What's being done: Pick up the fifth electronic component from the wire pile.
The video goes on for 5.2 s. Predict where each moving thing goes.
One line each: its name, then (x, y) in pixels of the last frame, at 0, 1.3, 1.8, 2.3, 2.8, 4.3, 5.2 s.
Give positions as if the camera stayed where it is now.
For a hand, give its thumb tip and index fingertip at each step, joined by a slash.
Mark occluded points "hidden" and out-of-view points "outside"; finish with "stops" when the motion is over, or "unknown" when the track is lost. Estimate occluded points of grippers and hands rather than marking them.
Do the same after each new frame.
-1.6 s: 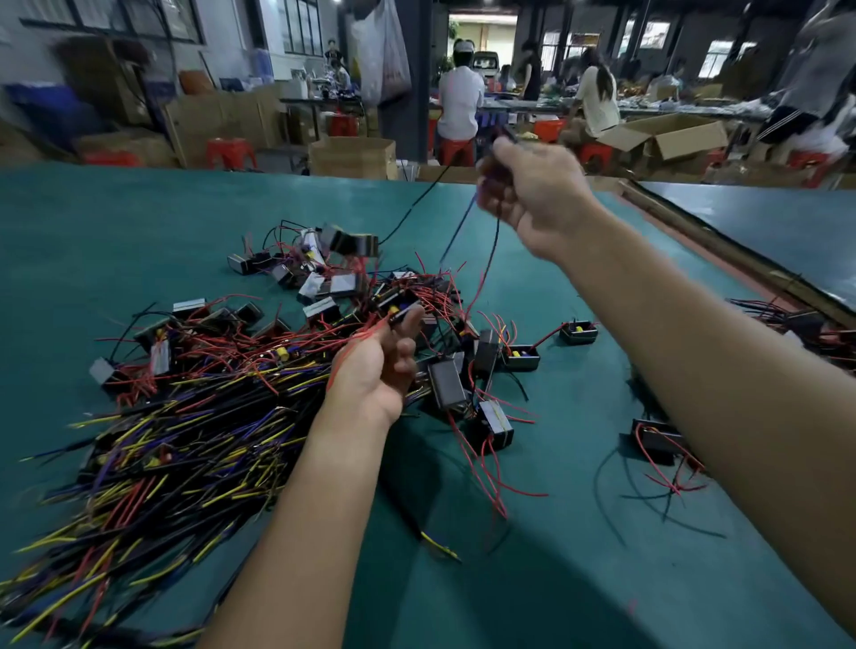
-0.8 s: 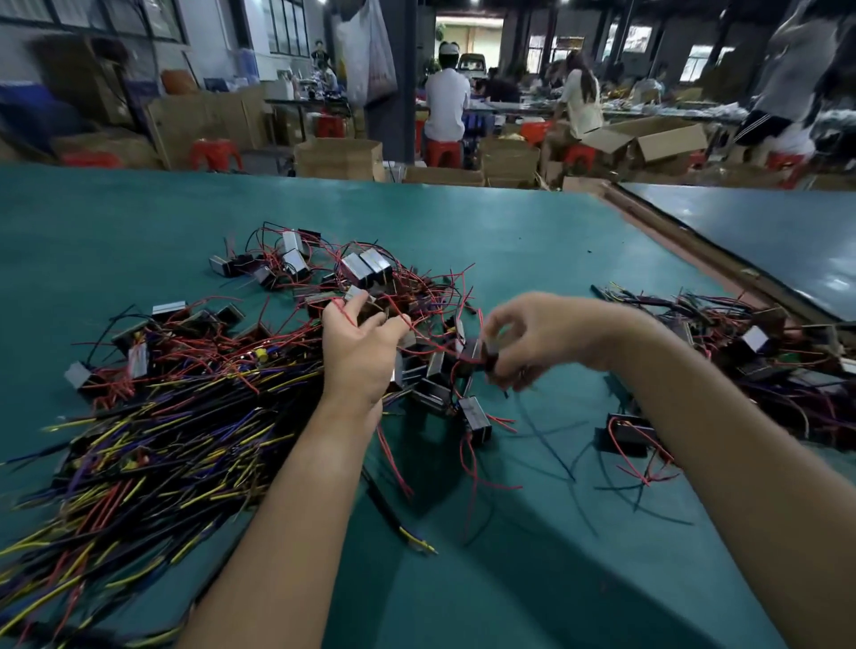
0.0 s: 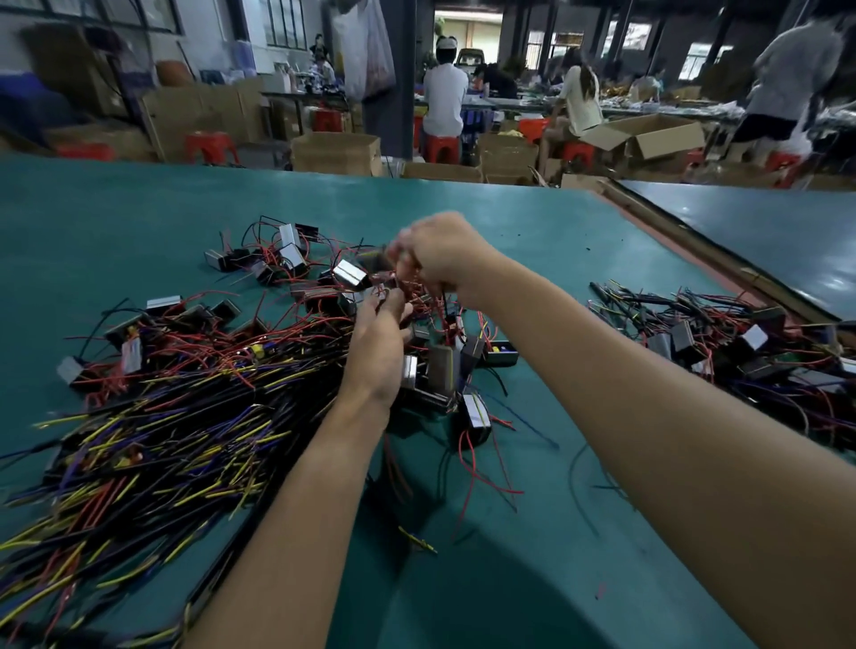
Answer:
black box component with yellow part and red wires: hidden hidden hidden hidden hidden (518, 228) (548, 374)
left hand: (396, 283)/(402, 281) (406, 326)/(364, 305) (398, 318)/(378, 309) (367, 300)/(338, 300) (376, 312)/(344, 299) (380, 318)/(371, 334) (480, 386)/(466, 356)
right hand: (405, 244)/(391, 254) (449, 344)/(437, 371) (400, 317)/(414, 307) (442, 275)/(445, 258) (396, 329)/(384, 300) (565, 226)/(562, 217) (585, 380)/(563, 383)

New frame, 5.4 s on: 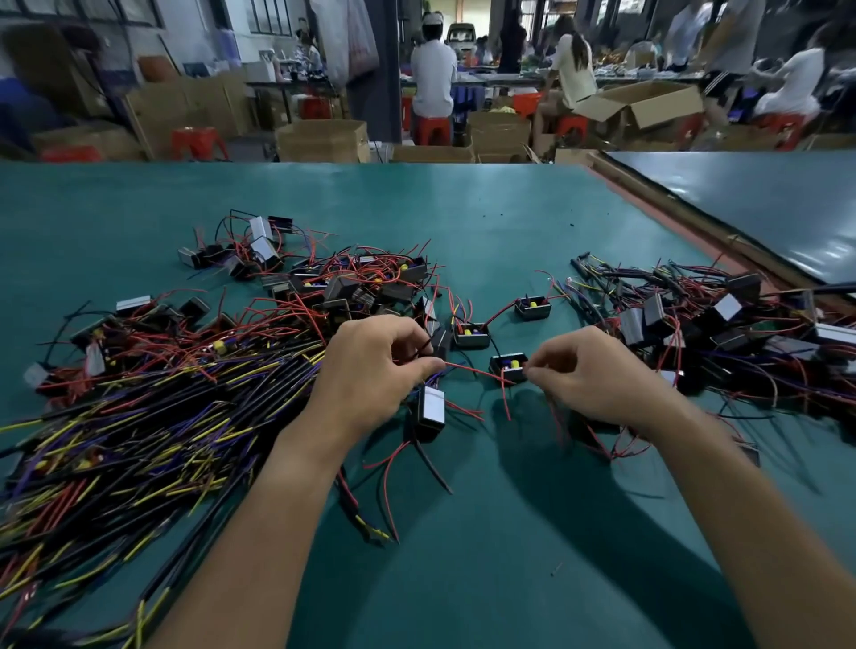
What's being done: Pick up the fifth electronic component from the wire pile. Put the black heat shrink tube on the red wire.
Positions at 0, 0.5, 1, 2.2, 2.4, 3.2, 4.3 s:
black box component with yellow part and red wires: (510, 368) (509, 365) (542, 374) hidden hidden hidden (535, 404)
silver box component with attached cable: (429, 409) (425, 463) hidden hidden hidden hidden (357, 431)
left hand: (448, 363)/(429, 357) (478, 408)/(455, 416) (455, 395)/(441, 358) (479, 401)/(487, 404) (480, 400)/(485, 411) (472, 375)/(476, 379) (488, 386)/(482, 396)
right hand: (526, 371)/(528, 384) (502, 403)/(492, 392) (504, 392)/(507, 383) (500, 426)/(482, 416) (500, 426)/(482, 415) (475, 379)/(495, 388) (385, 292)/(425, 245)

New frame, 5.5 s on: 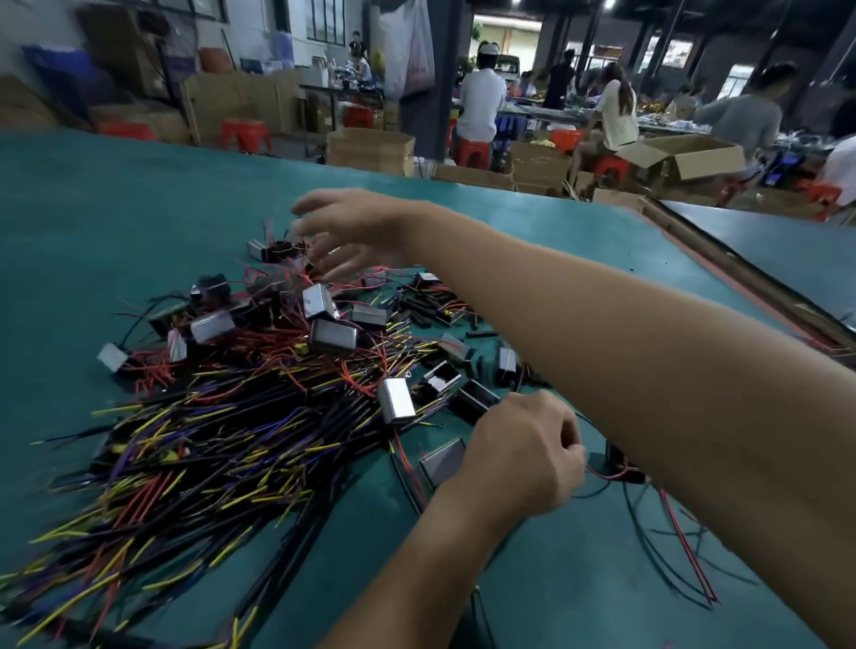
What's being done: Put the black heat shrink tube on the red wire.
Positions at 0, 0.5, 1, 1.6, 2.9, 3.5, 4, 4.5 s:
black box component with yellow part and red wires: (625, 463) (627, 461) (629, 459) (579, 460) (597, 505) (605, 504) (598, 503) (595, 506)
black heat shrink tube: hidden hidden (446, 309) (555, 402) (580, 448) (587, 448) hidden hidden
right hand: (300, 236)/(299, 225) (414, 308)/(426, 277) (442, 318)/(440, 309) (557, 416)/(554, 429) (586, 419)/(598, 436) (590, 421)/(599, 435) (587, 423)/(601, 434) (585, 429)/(603, 439)

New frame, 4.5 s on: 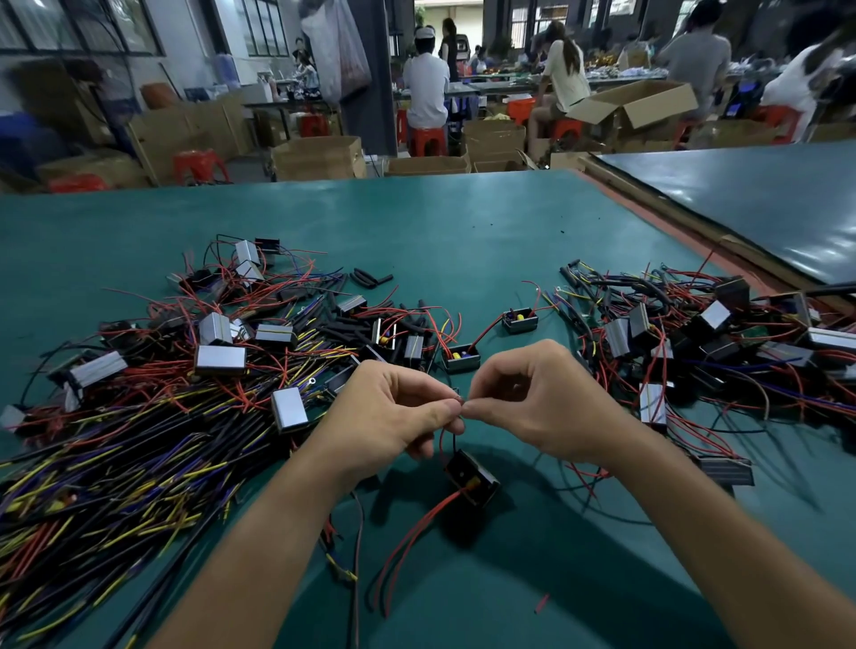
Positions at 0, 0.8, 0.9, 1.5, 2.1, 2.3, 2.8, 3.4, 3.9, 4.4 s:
black box component with yellow part and red wires: (473, 479) (453, 477) (453, 477) (451, 480) (450, 481) (452, 480) (452, 477) (451, 477) (453, 486) (447, 489)
left hand: (453, 407)/(460, 411) (450, 397)/(456, 407) (448, 403)/(459, 411) (454, 422)/(455, 424) (464, 430)/(463, 434) (466, 434)/(464, 433) (452, 405)/(451, 417) (461, 413)/(463, 420) (461, 411)/(463, 418) (454, 406)/(456, 414)
right hand: (458, 406)/(474, 413) (460, 408)/(468, 411) (457, 408)/(465, 411) (458, 411)/(467, 415) (466, 419)/(470, 419) (468, 421)/(470, 422) (452, 406)/(445, 402) (466, 408)/(472, 410) (462, 400)/(475, 422) (458, 405)/(459, 408)

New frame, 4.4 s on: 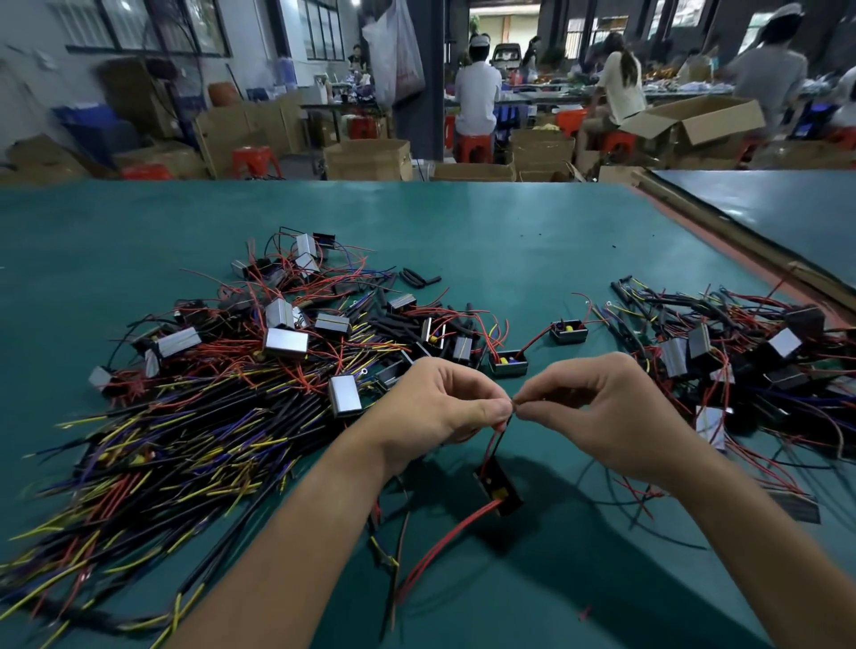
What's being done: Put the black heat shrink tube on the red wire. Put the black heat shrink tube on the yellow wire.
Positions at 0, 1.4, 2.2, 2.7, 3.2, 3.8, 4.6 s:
black sleeved cable with yellow and purple wires: hidden hidden (250, 383) (585, 357) (570, 386) (560, 310) (563, 316)
right hand: (513, 407)/(515, 410) (294, 427)/(281, 416) (232, 342)/(241, 348) (578, 295)/(560, 304) (543, 325)/(535, 323) (538, 322)/(531, 351) (521, 339)/(524, 345)

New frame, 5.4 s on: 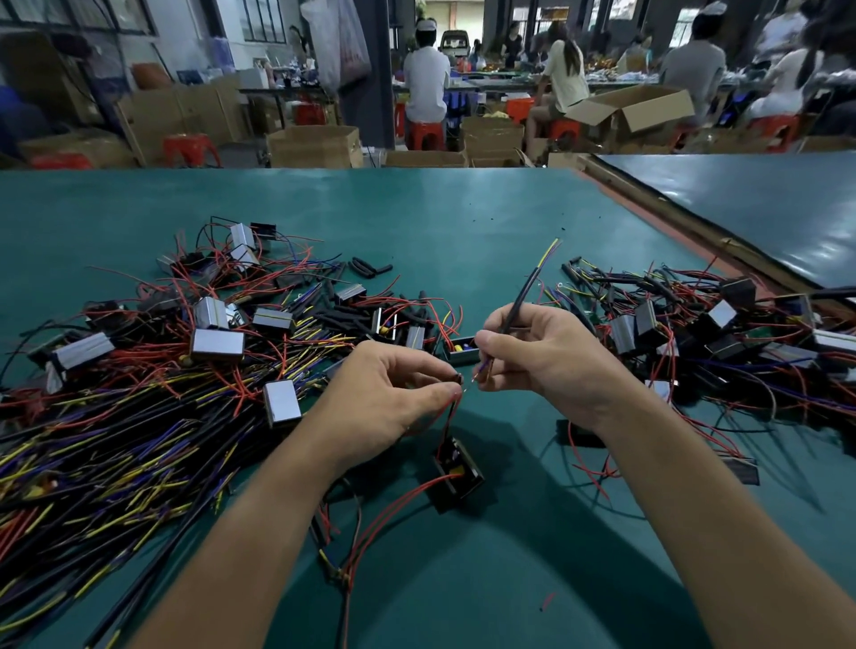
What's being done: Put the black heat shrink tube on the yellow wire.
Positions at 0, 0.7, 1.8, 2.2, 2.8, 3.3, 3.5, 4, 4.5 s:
black box component with yellow part and red wires: (457, 470) (448, 457) (443, 450) stops
black sleeved cable with yellow and purple wires: (518, 304) (525, 297) (513, 326) (502, 351) (502, 352) (500, 351) (500, 353) stops
left hand: (457, 388)/(460, 388) (455, 376)/(461, 378) (443, 366)/(455, 368) (448, 370)/(458, 371) (445, 368)/(457, 373) (451, 368)/(463, 374) (448, 368)/(449, 368) (457, 382)/(457, 375) (452, 376)/(454, 390)
right hand: (471, 335)/(484, 331) (472, 334)/(485, 335) (462, 350)/(497, 379) (458, 370)/(455, 377) (463, 366)/(464, 376) (465, 367)/(471, 377) (463, 371)/(468, 376) (464, 366)/(459, 367) (465, 364)/(458, 376)

